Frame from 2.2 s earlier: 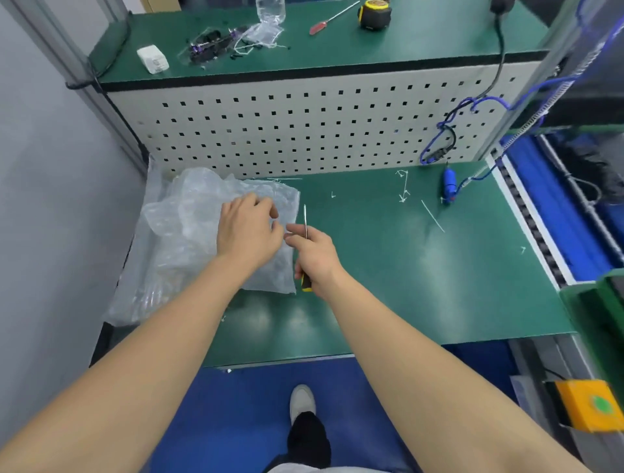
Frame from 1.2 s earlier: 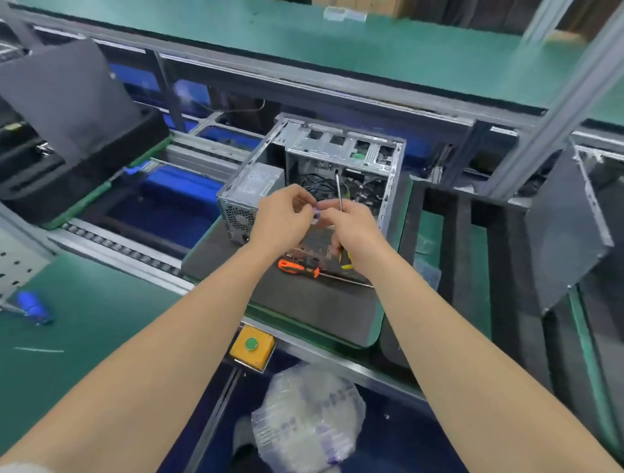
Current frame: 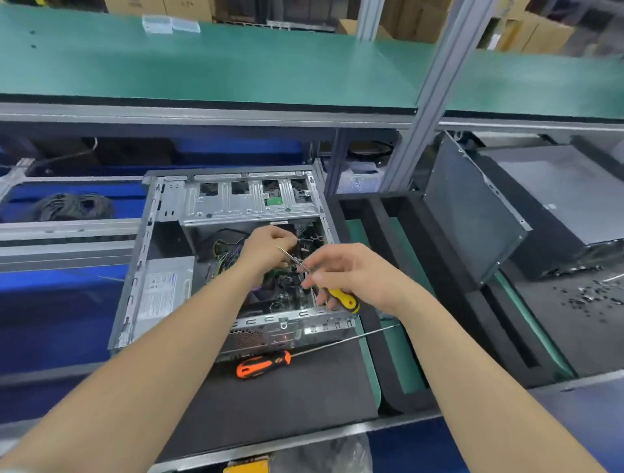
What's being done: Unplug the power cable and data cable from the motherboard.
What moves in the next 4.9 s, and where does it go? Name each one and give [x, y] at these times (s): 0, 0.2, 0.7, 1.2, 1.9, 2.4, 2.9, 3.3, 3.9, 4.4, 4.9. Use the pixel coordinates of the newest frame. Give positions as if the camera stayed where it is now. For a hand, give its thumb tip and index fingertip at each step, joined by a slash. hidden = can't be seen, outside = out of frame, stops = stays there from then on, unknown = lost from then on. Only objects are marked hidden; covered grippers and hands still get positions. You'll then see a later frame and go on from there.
yellow and black screwdriver: [327, 288] [314, 321] [293, 359] [304, 371] [299, 375] stops
bundle of black cables with connectors: [285, 273] [285, 273] [285, 273] [285, 273] [292, 249] [297, 255] [296, 253] [303, 240] [295, 245] [294, 251] [286, 246]
left hand: [293, 239]/[296, 240] [292, 260]/[293, 271] [265, 392]/[264, 378] [290, 365]/[288, 373] [293, 241]/[301, 242] [299, 240]/[301, 241] [303, 234]/[306, 236] [298, 239]/[295, 233] [279, 249]/[292, 234] [282, 248]/[292, 236] [295, 258]/[300, 235]
right hand: [315, 275]/[306, 270] [309, 321]/[296, 317] [292, 374]/[285, 370] [293, 371]/[290, 366] [300, 234]/[303, 232] [312, 212]/[301, 231] [310, 235]/[297, 235] [306, 234]/[294, 234] [296, 220]/[283, 234] [295, 226]/[285, 242] [296, 247]/[271, 239]

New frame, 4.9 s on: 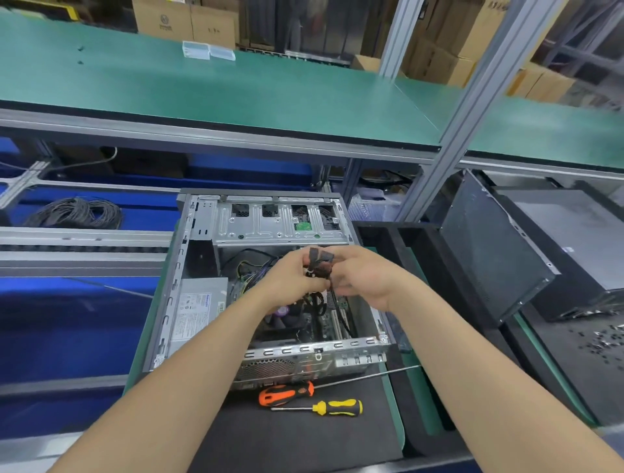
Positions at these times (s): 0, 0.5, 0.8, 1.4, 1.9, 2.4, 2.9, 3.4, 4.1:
bundle of black cables with connectors: [320, 273] [302, 276] [311, 295] [311, 283] [311, 294] [312, 295] [316, 286] [313, 289] [312, 298]
left hand: [328, 286]/[334, 264] [305, 280]/[307, 272] [327, 274]/[319, 290] [309, 266]/[307, 272] [313, 270]/[311, 278] [313, 276]/[306, 278] [319, 260]/[320, 268] [325, 263]/[322, 269] [314, 285]/[315, 293]
right hand: [332, 276]/[308, 266] [344, 288]/[340, 278] [325, 299]/[319, 287] [353, 306]/[353, 310] [347, 310]/[344, 308] [348, 305]/[341, 303] [350, 313]/[342, 310] [341, 322]/[340, 326] [336, 327]/[339, 329]

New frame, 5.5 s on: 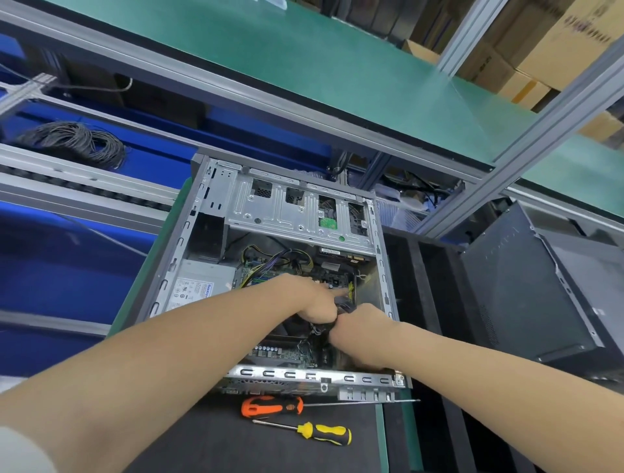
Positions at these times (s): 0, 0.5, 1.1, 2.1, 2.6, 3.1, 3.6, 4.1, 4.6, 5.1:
bundle of black cables with connectors: [336, 310] [310, 303] [317, 306] [325, 305] [326, 305] [327, 305] [325, 304] stops
left hand: [324, 311]/[340, 295] [304, 282]/[306, 278] [325, 285]/[340, 273] [359, 279]/[337, 279] [357, 283]/[334, 289] [357, 282]/[339, 288] [357, 284]/[338, 287] [359, 288]/[340, 288] [338, 272]/[326, 280] [344, 273]/[333, 275]
right hand: [357, 337]/[348, 336] [327, 320]/[346, 331] [308, 324]/[311, 312] [315, 315]/[329, 312] [313, 315]/[327, 316] [313, 316]/[326, 317] [311, 315]/[325, 315] [309, 317]/[324, 315] [313, 319]/[327, 305] [312, 318]/[326, 308]

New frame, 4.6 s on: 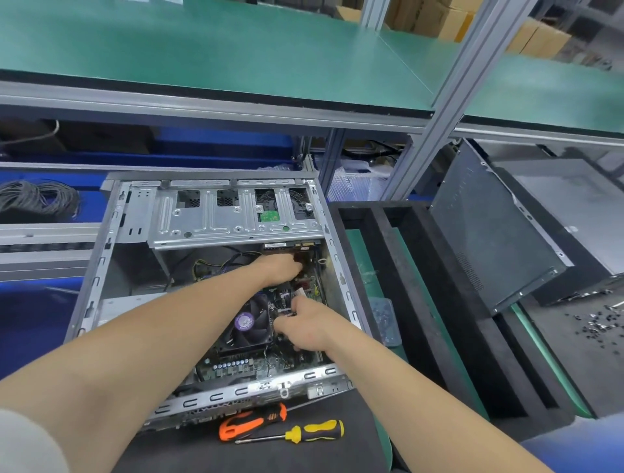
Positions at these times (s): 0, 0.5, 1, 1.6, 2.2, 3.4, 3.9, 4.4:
left hand: [299, 262]/[292, 273] [306, 261]/[298, 266] [300, 256]/[301, 259] [305, 265]/[300, 270] [310, 261]/[301, 280] [302, 263]/[300, 274] unknown

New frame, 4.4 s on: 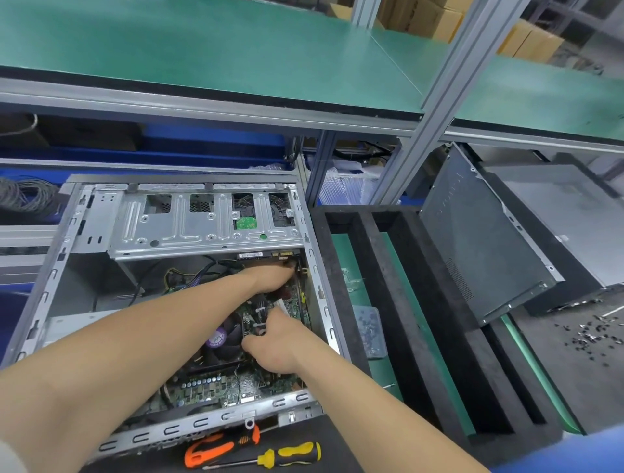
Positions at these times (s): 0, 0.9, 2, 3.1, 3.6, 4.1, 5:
bundle of black cables with connectors: [258, 314] [241, 308] [217, 308] [223, 312] stops
left hand: [289, 270]/[279, 278] [237, 297]/[221, 305] [203, 305]/[203, 299] [208, 302]/[206, 303] [209, 300]/[212, 299] [210, 301]/[205, 304] [214, 306]/[206, 305]
right hand: [244, 335]/[275, 303] [251, 332]/[252, 319] [247, 275]/[260, 284] [239, 271]/[247, 270] [236, 265]/[254, 273] [273, 284]/[273, 286] [284, 298]/[276, 295]

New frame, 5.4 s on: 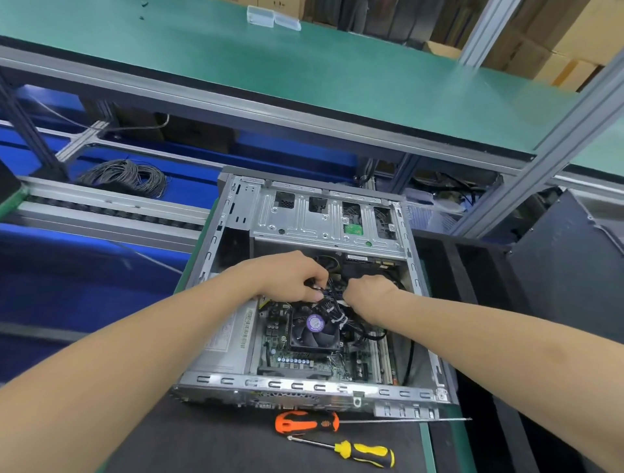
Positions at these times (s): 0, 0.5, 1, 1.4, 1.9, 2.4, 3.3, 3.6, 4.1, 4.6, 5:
bundle of black cables with connectors: [330, 303] [331, 299] [326, 272] [337, 234] [325, 249] [327, 247] [299, 237] [298, 237] [298, 236] [299, 236] [309, 241]
left hand: [322, 294]/[315, 292] [320, 293]/[314, 291] [322, 247]/[315, 258] [323, 210]/[323, 227] [299, 226]/[312, 225] [336, 284]/[337, 209] [305, 225]/[293, 208] [306, 225]/[294, 208] [307, 226]/[295, 208] [305, 221]/[292, 205] [314, 232]/[305, 209]
right hand: [371, 297]/[363, 297] [378, 293]/[365, 289] [361, 332]/[331, 269] [351, 250]/[347, 252] [333, 248]/[334, 247] [334, 250]/[317, 253] [330, 274]/[336, 283] [319, 274]/[332, 267] [334, 272]/[322, 264] [322, 269]/[327, 271] [313, 285]/[320, 263]

